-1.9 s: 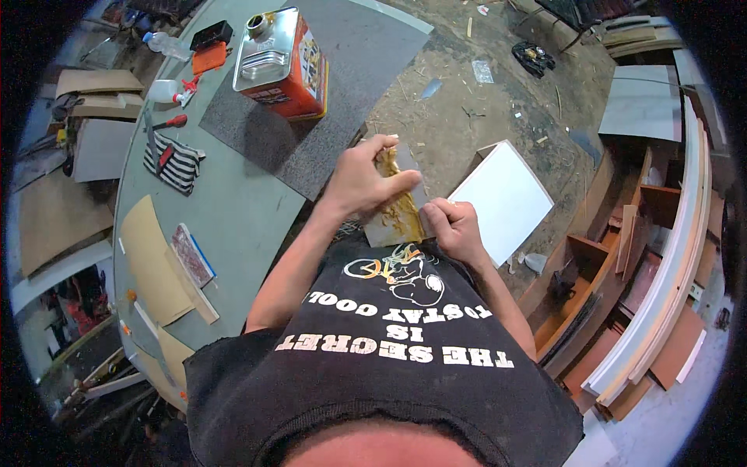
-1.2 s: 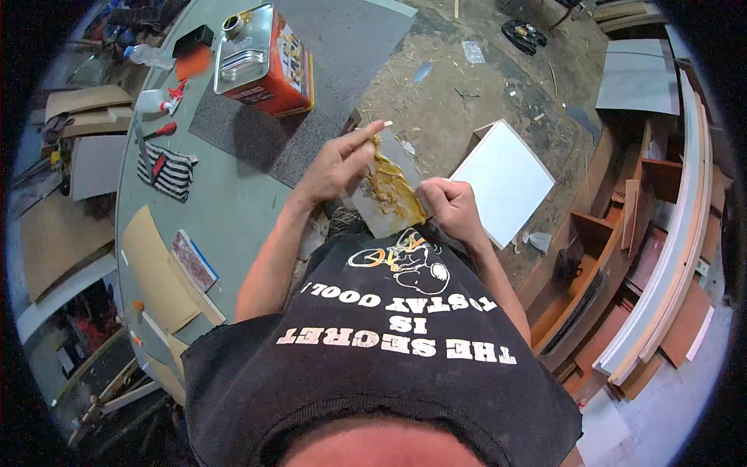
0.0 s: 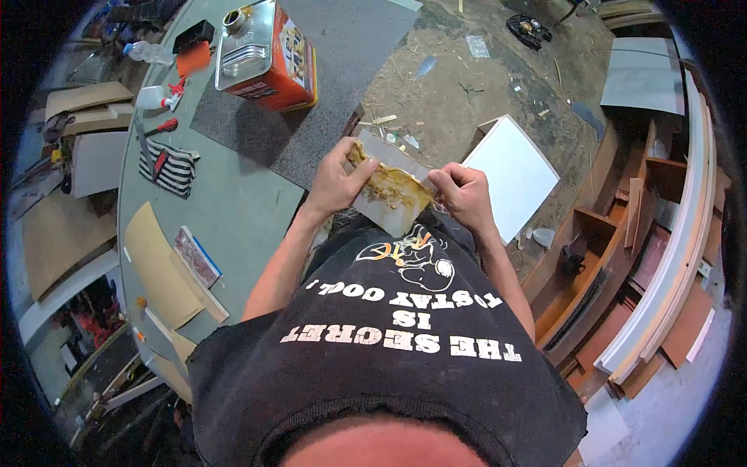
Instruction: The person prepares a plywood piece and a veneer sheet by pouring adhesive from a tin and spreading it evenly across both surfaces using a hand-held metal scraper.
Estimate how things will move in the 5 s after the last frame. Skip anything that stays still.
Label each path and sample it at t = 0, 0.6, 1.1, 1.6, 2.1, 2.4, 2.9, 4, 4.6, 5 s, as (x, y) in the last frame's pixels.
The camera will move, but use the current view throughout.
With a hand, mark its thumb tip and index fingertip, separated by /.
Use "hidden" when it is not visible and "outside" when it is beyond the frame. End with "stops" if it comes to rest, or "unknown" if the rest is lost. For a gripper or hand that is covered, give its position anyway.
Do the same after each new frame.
glue-stained flat rectangular scraper: (393, 184) (384, 187) (392, 184) (388, 169) (388, 189) (401, 197) (406, 188) (411, 187) (429, 187) (442, 194)
left hand: (375, 161)/(367, 153) (390, 163)/(357, 159) (395, 175)/(376, 149) (378, 140)/(360, 137) (384, 166)/(367, 163) (403, 187)/(371, 173) (413, 184)/(386, 168) (412, 166)/(396, 158) (424, 166)/(407, 150) (445, 177)/(434, 158)
right hand: (429, 174)/(434, 190) (399, 176)/(406, 185) (407, 172)/(409, 180) (398, 171)/(408, 166) (410, 174)/(414, 177) (414, 196)/(411, 190) (411, 193)/(414, 195) (429, 165)/(431, 175) (590, 157)/(577, 169) (459, 179)/(463, 179)

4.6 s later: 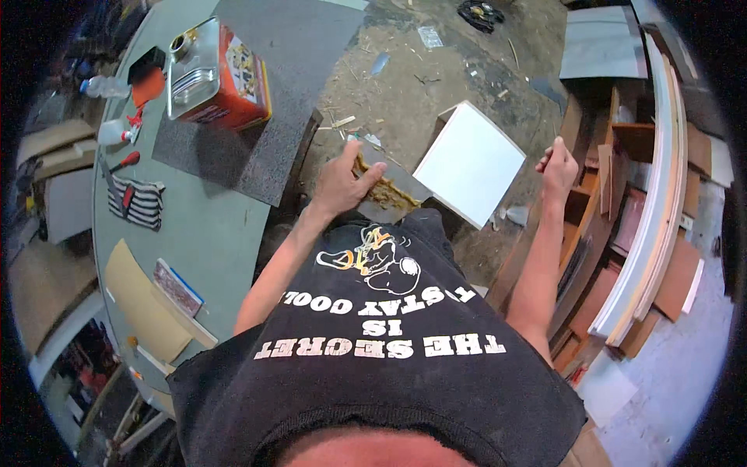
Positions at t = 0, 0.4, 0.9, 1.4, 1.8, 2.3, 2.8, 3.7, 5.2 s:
glue-stained flat rectangular scraper: (389, 189) (404, 195) (394, 201) (410, 213) (412, 208) (393, 214) (395, 193) (317, 176) (314, 152)
left hand: (382, 168)/(363, 154) (404, 178)/(391, 159) (379, 160)/(373, 167) (409, 175)/(399, 178) (409, 166)/(398, 175) (381, 171)/(375, 180) (375, 152)/(372, 164) (304, 116)/(324, 141) (275, 100)/(297, 127)
right hand: (554, 139)/(542, 152) (419, 177)/(424, 177) (541, 146)/(526, 156) (460, 179)/(476, 191) (427, 173)/(435, 175) (456, 156)/(451, 157) (557, 126)/(549, 120) (449, 150)/(446, 153) (329, 202)/(355, 201)

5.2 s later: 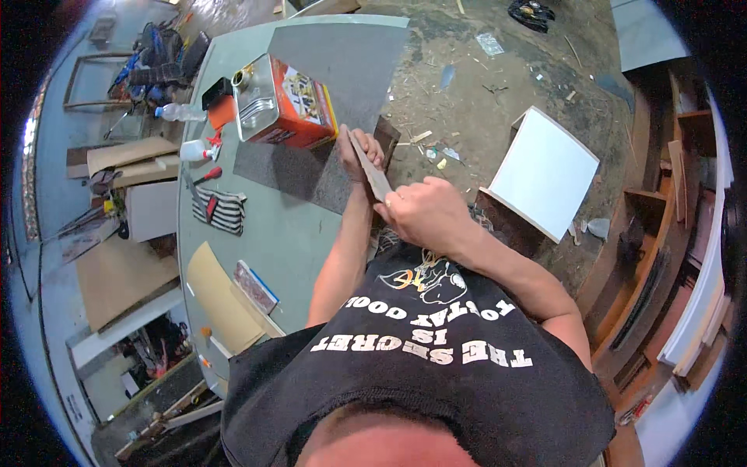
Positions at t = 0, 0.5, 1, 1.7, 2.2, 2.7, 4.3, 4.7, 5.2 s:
glue-stained flat rectangular scraper: (371, 170) (337, 187) (350, 201) (364, 205) (379, 207) (389, 205) (405, 197) (381, 196) (360, 154)
left hand: (335, 126)/(358, 149) (335, 130)/(345, 153) (359, 131)/(367, 165) (385, 137)/(392, 170) (427, 165)/(427, 188) (429, 151)/(430, 183) (407, 161)/(437, 177) (397, 167)/(426, 175) (383, 147)/(405, 158)
right hand: (382, 215)/(406, 213) (486, 158)/(482, 163) (478, 148)/(490, 167) (434, 169)/(428, 134) (432, 140)/(434, 144) (418, 155)/(410, 105) (400, 154)/(399, 148) (388, 142)/(389, 139) (353, 87)/(367, 100)

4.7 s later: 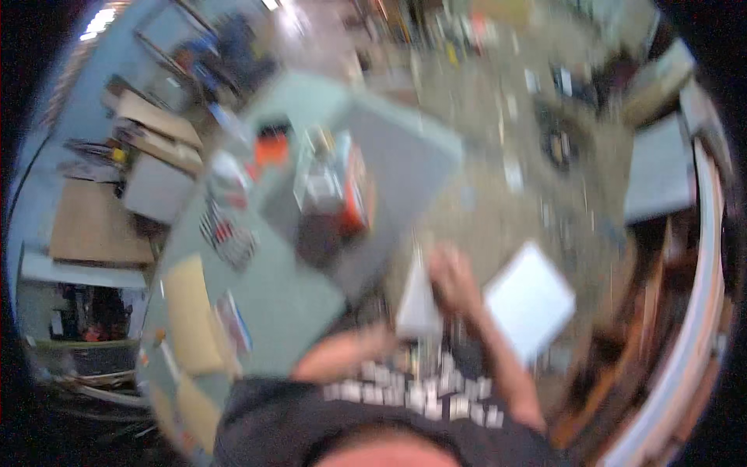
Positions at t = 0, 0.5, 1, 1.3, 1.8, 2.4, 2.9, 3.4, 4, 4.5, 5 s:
glue-stained flat rectangular scraper: (418, 300) (415, 262) (422, 244) (472, 208) (498, 150) (448, 186) (461, 151) (464, 141) (454, 134) (452, 142) (478, 125)
orange and silver adhesive tin: (331, 181) (331, 181) (331, 181) (331, 181) (331, 181) (331, 181) (331, 181) (368, 197) (367, 165) (373, 110) (368, 90)
left hand: (439, 283)/(456, 297) (433, 264)/(445, 279) (429, 231)/(440, 240) (443, 184)/(454, 195) (472, 149)/(475, 154) (437, 217)/(434, 220) (325, 245)/(303, 255) (358, 241)/(333, 239) (402, 193)/(375, 192) (379, 137)/(338, 106) (376, 102)/(358, 66)
right hand: (442, 263)/(441, 260) (438, 212)/(440, 225) (517, 194)/(519, 205) (495, 227)/(495, 212) (507, 153)/(499, 153) (462, 185)/(454, 186) (471, 147)/(465, 153) (466, 139)/(466, 149) (465, 129)/(463, 140) (458, 137)/(456, 147) (486, 123)/(483, 130)

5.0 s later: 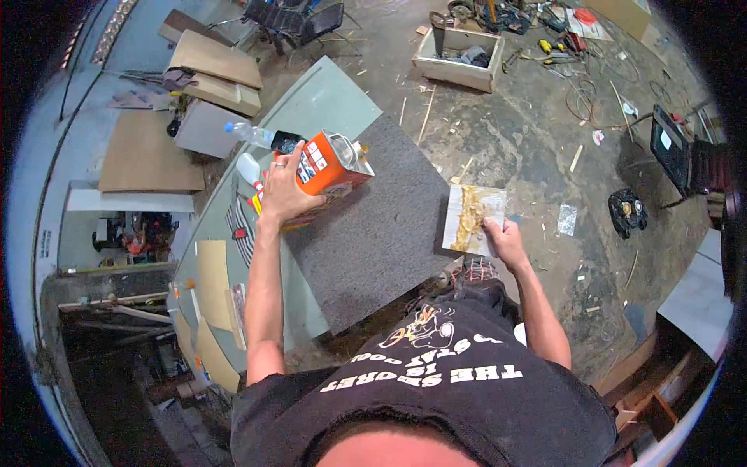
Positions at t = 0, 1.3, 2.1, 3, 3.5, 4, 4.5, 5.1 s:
glue-stained flat rectangular scraper: (474, 219) (313, 245) (392, 178) (380, 160) (400, 192) (380, 161) (378, 165) (440, 222)
orange and silver adhesive tin: (317, 173) (236, 283) (255, 301) stops
left hand: (321, 198)/(300, 140) (233, 311)/(216, 298) (336, 322)/(300, 318) (413, 301)/(397, 276) (414, 297)/(395, 272) (413, 300)/(395, 274) (411, 304)/(394, 278) (414, 293)/(396, 268)
right hand: (486, 221)/(480, 228) (334, 248)/(317, 244) (412, 178)/(395, 173) (385, 147)/(381, 148) (414, 181)/(405, 183) (398, 155)/(384, 156) (396, 152)/(383, 154) (458, 210)/(445, 215)

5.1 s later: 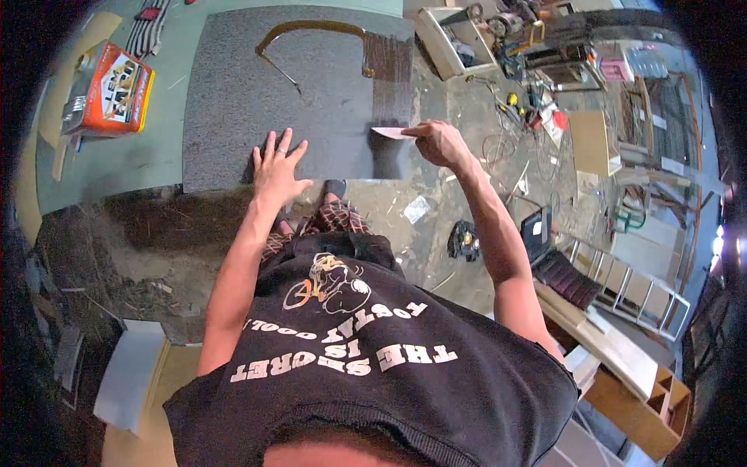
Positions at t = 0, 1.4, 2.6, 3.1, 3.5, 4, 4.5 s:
glue-stained flat rectangular scraper: (393, 133) (364, 16) (300, 56) (297, 48) (314, 218) (238, 59) (252, 43)
left hand: (306, 183)/(306, 142) (286, 186)/(291, 145) (239, 187)/(235, 153) (237, 185)/(238, 151) (224, 184)/(224, 152) (183, 169)/(183, 146) (182, 169)/(182, 145)
right hand: (422, 138)/(404, 131) (376, 21)/(370, 12) (303, 71)/(292, 60) (331, 57)/(317, 47) (337, 217)/(327, 206) (262, 79)/(247, 64) (273, 53)/(266, 46)

